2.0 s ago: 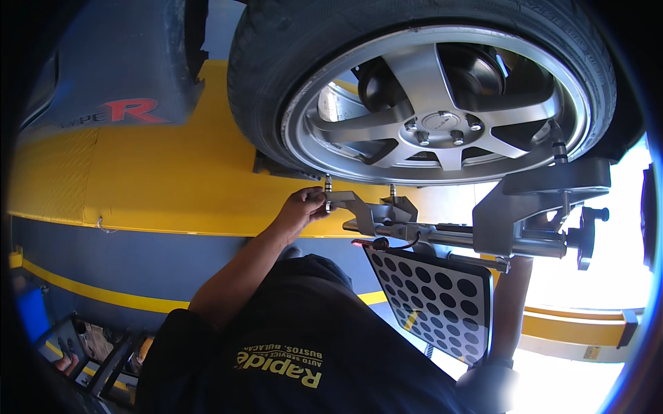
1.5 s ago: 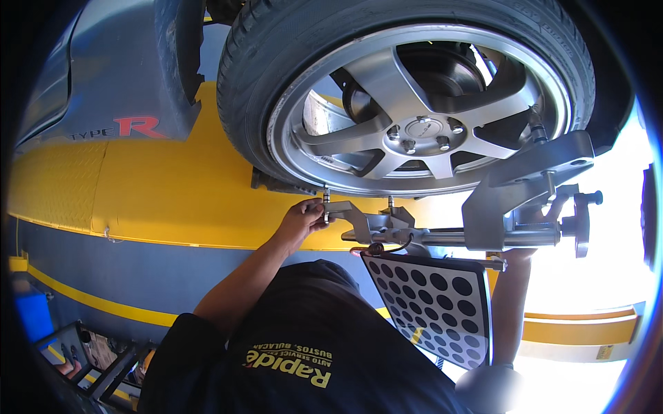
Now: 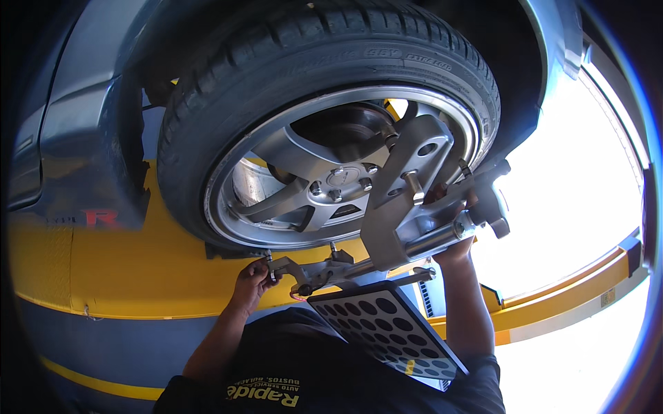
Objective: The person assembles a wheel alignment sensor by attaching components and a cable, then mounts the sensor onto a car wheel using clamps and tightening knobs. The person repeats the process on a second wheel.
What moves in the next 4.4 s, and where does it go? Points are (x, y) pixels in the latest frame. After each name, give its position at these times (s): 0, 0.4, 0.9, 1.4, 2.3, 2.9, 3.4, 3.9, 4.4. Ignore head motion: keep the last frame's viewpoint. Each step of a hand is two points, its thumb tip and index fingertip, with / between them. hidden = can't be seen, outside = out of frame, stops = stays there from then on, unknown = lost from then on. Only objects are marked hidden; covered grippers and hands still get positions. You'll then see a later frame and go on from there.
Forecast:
silver wheel alignment clamp with dotted target board: (392, 248) (384, 241) (416, 260) (412, 258) (404, 256) (405, 251) (425, 241) (424, 247) (417, 248)
left hand: (266, 265)/(271, 261) (263, 263)/(266, 257) (511, 231)/(515, 221) (489, 212)/(485, 198) (518, 233)/(501, 193) (550, 233)/(521, 217) (513, 187)/(499, 163) (504, 181)/(488, 162) (515, 191)/(507, 170)
right hand: (447, 205)/(439, 191) (467, 203)/(442, 186) (463, 185)/(427, 169) (456, 176)/(422, 161) (465, 180)/(440, 159) (470, 179)/(452, 159) (476, 160)/(426, 145) (475, 161)/(421, 147) (480, 166)/(449, 145)

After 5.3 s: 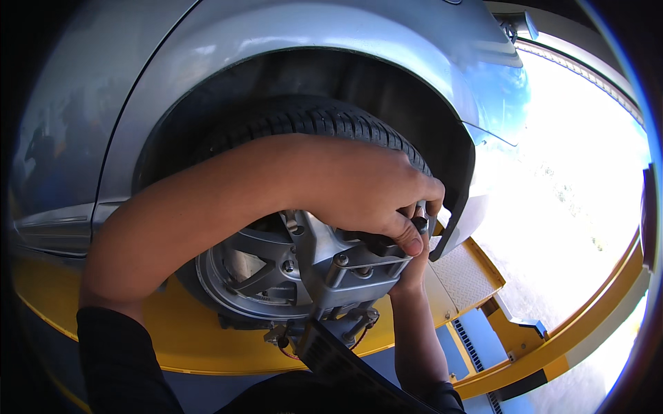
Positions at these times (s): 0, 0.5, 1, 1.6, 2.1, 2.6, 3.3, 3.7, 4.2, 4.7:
silver wheel alignment clamp with dotted target board: (350, 295) (346, 295) (348, 294) (351, 293) (351, 292) (355, 288) (359, 296) (362, 295) (325, 291) (325, 289)
left hand: (414, 249)/(409, 222) (411, 210)/(379, 198) (357, 249)/(428, 216) (248, 242)/(259, 215) (323, 256)/(326, 232) (316, 252)/(326, 240) (328, 255)/(336, 226) (330, 243)/(345, 224) (327, 235)/(345, 228) (314, 231)/(337, 232)
right hand: (429, 214)/(395, 200) (425, 214)/(396, 203) (429, 221)/(391, 204) (430, 219)/(388, 213) (440, 222)/(395, 232) (434, 255)/(427, 235) (442, 248)/(444, 229) (469, 228)/(468, 216) (347, 214)/(350, 209) (429, 215)/(443, 186)

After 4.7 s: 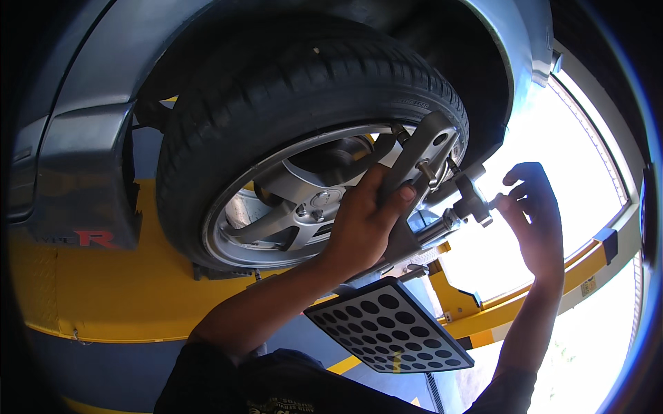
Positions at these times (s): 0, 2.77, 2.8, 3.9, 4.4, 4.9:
silver wheel alignment clamp with dotted target board: (399, 246) (388, 250) (387, 247) (383, 234) (380, 232) (386, 237)
left hand: (413, 188)/(405, 187) (367, 272)/(355, 228) (368, 269)/(353, 219) (386, 193)/(365, 133) (390, 188)/(366, 131) (409, 197)/(396, 164)
right hand: (498, 200)/(507, 182) (456, 190)/(469, 167) (454, 190)/(467, 169) (450, 205)/(420, 152) (442, 197)/(424, 149) (450, 196)/(433, 169)

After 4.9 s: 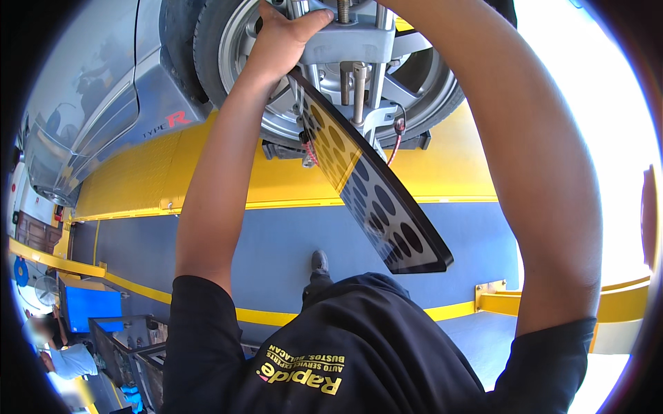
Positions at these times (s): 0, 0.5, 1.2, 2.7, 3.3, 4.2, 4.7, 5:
red bungee cord with hook: (310, 151) (310, 151) (310, 151) (316, 171) (295, 166) (274, 86) (284, 113) (284, 117)
red bungee cord with hook: (397, 143) (397, 143) (397, 143) (381, 166) (401, 154) (424, 86) hidden hidden
left hand: (326, 12)/outside (330, 19)/outside (325, 14)/outside (303, 144)/(302, 134) (276, 141)/(278, 138) (273, 37)/(281, 48) (278, 64)/(280, 71) (277, 74)/(281, 75)
right hand: outside outside outside (394, 146)/(398, 135) (414, 141)/(410, 138) (434, 59)/(430, 59) (379, 191)/(369, 194) (331, 204)/(322, 206)

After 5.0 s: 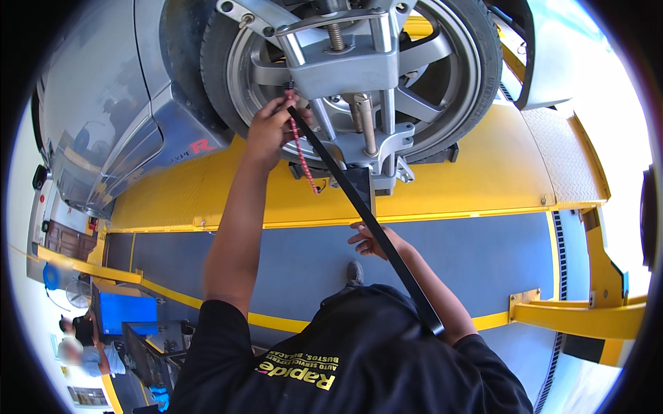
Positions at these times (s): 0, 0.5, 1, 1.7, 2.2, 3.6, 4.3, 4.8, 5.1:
red bungee cord with hook: (299, 148) (306, 141) (333, 149) (324, 160) (316, 106) (331, 103) (349, 97) (360, 93) hidden
red bungee cord with hook: hidden hidden hidden hidden (417, 144) (409, 127) (409, 115) (409, 115) hidden
left hand: (291, 100)/(296, 100) (300, 126)/(312, 126) (309, 107)/(319, 113) (310, 101)/(314, 108) (301, 86)/(317, 95) (314, 81)/(319, 84) (291, 153)/(293, 151) (312, 328)/(310, 331) (295, 308)/(297, 311)
right hand: (359, 224)/(351, 225) (333, 193)/(320, 202) (405, 213)/(409, 209) (398, 202)/(400, 199) (476, 106)/(465, 96) (418, 79)/(419, 97) (465, 158)/(452, 165) (417, 291)/(416, 294) (391, 268)/(391, 269)

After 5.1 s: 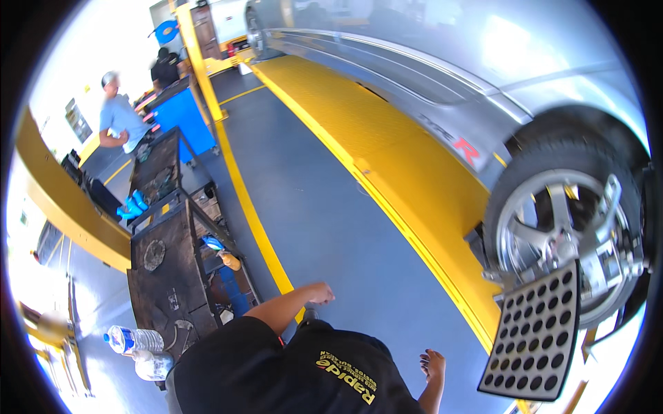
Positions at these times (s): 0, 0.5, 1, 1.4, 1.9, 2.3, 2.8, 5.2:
left hand: (335, 297)/(332, 300) (273, 272)/(275, 274) (251, 253)/(252, 256) (233, 242)/(238, 245) (209, 191)/(212, 192) (212, 172)/(217, 169) (207, 150)/(209, 153) (179, 62)/(184, 61)
right hand: (430, 351)/(426, 350) (358, 273)/(359, 279) (347, 244)/(350, 250) (297, 156)/(299, 161) (284, 147)/(286, 151) (270, 124)/(271, 127) (245, 104)/(247, 106) (202, 99)/(201, 101)

